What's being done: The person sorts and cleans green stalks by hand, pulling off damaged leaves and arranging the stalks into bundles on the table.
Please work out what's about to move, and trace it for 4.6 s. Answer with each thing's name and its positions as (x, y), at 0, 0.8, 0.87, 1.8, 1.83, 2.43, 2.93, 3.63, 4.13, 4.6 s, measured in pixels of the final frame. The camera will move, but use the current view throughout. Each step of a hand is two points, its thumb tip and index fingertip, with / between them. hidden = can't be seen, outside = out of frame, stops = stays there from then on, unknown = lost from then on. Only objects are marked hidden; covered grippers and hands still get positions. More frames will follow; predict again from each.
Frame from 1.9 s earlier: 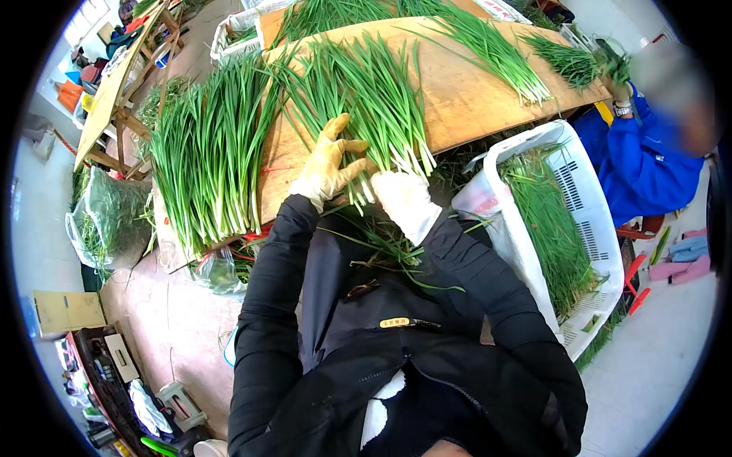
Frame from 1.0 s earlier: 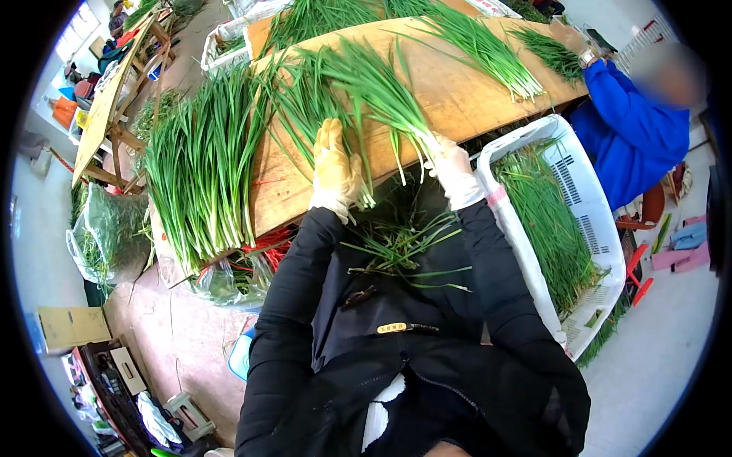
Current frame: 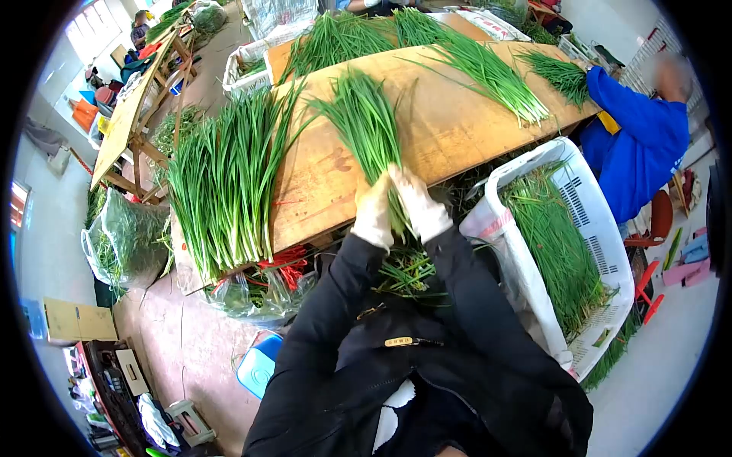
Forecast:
bunch of green stalks: (372, 137) (415, 70) (429, 46) (367, 181) (369, 185) (377, 194) (370, 187) (468, 82) (335, 89) (199, 182)
left hand: (386, 172)/(390, 168) (444, 154)/(407, 106) (441, 129)/(401, 79) (385, 213)/(406, 225) (386, 215)/(408, 224) (389, 223)/(411, 216) (392, 230)/(406, 223) (410, 161)/(392, 130) (340, 183)/(321, 160) (177, 256)/(161, 233)
right hand: (388, 187)/(397, 164) (385, 186)/(396, 148) (379, 166)/(390, 129) (389, 239)/(378, 255) (391, 241)/(378, 258) (419, 275)/(426, 278) (396, 257)/(406, 256) (385, 148)/(393, 119) (325, 100)/(318, 74) (181, 171)/(181, 171)

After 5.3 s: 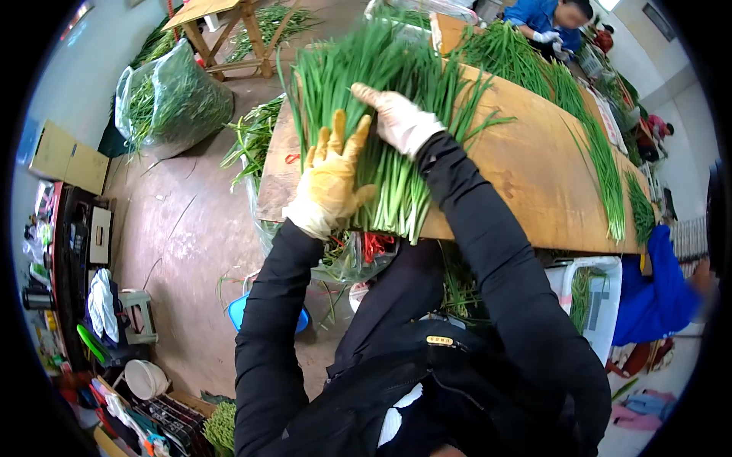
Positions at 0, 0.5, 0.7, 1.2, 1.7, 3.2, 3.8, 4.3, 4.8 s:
bunch of green stalks: (357, 103) (358, 122) hidden hidden hidden hidden hidden hidden hidden
large pile of green stalks: (383, 143) (385, 134) (383, 127) (394, 133) (367, 121) (388, 122) stops
bunch of green stalks: hidden hidden hidden hidden hidden (616, 196) (586, 181) (552, 170) (515, 127)
left hand: (367, 186)/(368, 121) (372, 189)/(373, 124) (383, 196)/(387, 127) (376, 167)/(348, 95) (373, 144)/(334, 107) (515, 260)/(519, 219) (576, 216)/(569, 214) (549, 204)/(543, 196) (507, 173)/(501, 161)
right hand: (360, 98)/(360, 98) (433, 201)/(428, 202) (414, 197)/(428, 192) (485, 175)/(477, 172) (380, 139)/(428, 128) (606, 219)/(619, 230) (569, 217)/(564, 222) (581, 218)/(592, 212) (562, 197)/(571, 198)

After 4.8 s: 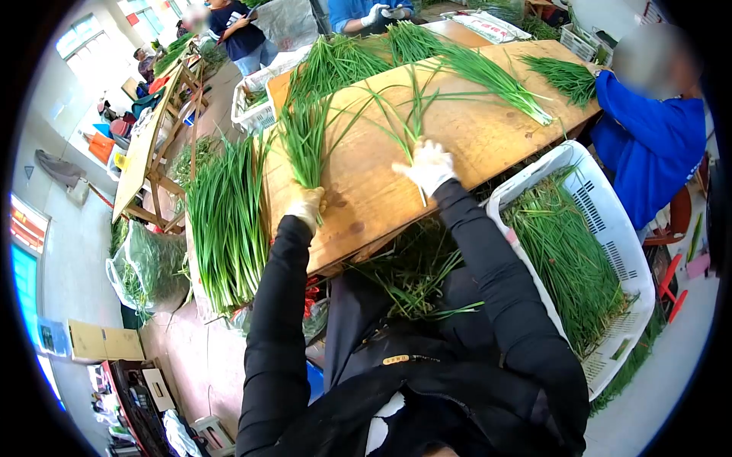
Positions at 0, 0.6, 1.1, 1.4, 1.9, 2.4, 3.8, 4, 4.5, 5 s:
bunch of green stalks: (305, 149) (338, 231) (358, 199) (372, 215) (371, 208) (370, 226) (370, 230) (367, 229) (371, 228) (374, 232)
few loose green stalks: (412, 128) (446, 202) (554, 126) (497, 33) hidden hidden hidden hidden hidden hidden
left hand: (326, 188)/(320, 181) (273, 257)/(298, 217) (386, 237)/(401, 226) (395, 251)/(415, 242) (416, 258)/(409, 244) (391, 293)/(387, 272) (387, 275)/(419, 270) (366, 262)/(412, 264) (391, 277)/(414, 266) (377, 283)/(410, 264)
right hand: (405, 157)/(428, 145) (484, 244)/(474, 238) (634, 138)/(610, 119) (524, 66)/(509, 39) (398, 263)/(415, 218) (391, 243)/(370, 247) (516, 123)/(481, 109) (468, 279)/(462, 276) (409, 258)/(408, 245) (462, 274)/(447, 276)

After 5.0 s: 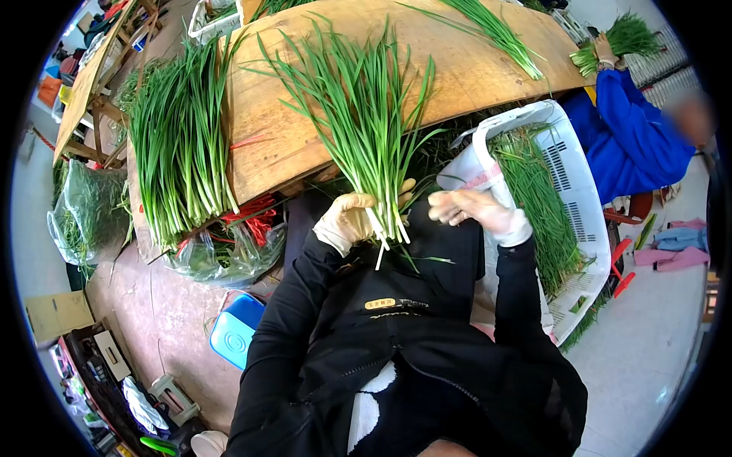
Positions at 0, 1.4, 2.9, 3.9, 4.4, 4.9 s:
bunch of green stalks: (368, 137) outside (367, 102) (363, 146) (349, 22) (267, 74)
left hand: (372, 196)/(403, 179) (374, 3)/outside (345, 170)/(333, 155) (366, 222)/(389, 232) (335, 100)/(330, 78) (271, 194)/(208, 134)
right hand: (468, 193)/(444, 196) (320, 51)/(321, 15) (346, 180)/(337, 177) (371, 159)/(320, 146) (305, 97)/(303, 80) (247, 41)/(241, 35)

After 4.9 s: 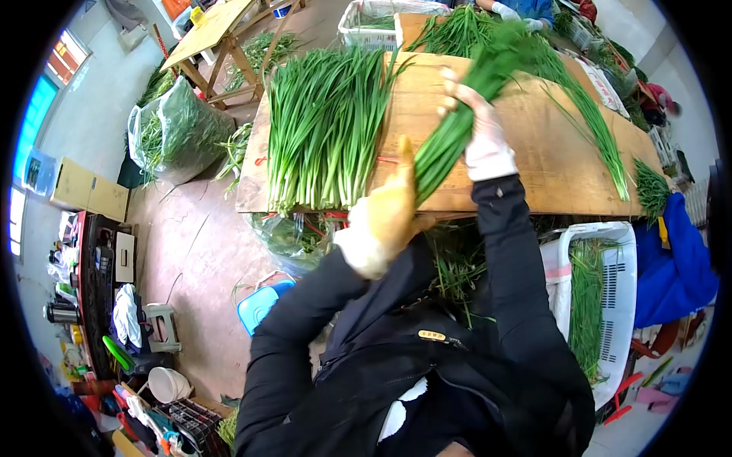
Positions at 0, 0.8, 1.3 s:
bunch of green stalks: (460, 123) (344, 107) (349, 122)
left hand: (418, 218)/(393, 143) (324, 158)/(339, 141) (345, 169)/(356, 154)
right hand: (460, 90)/(447, 76) (329, 88)/(315, 82) (386, 111)/(400, 108)

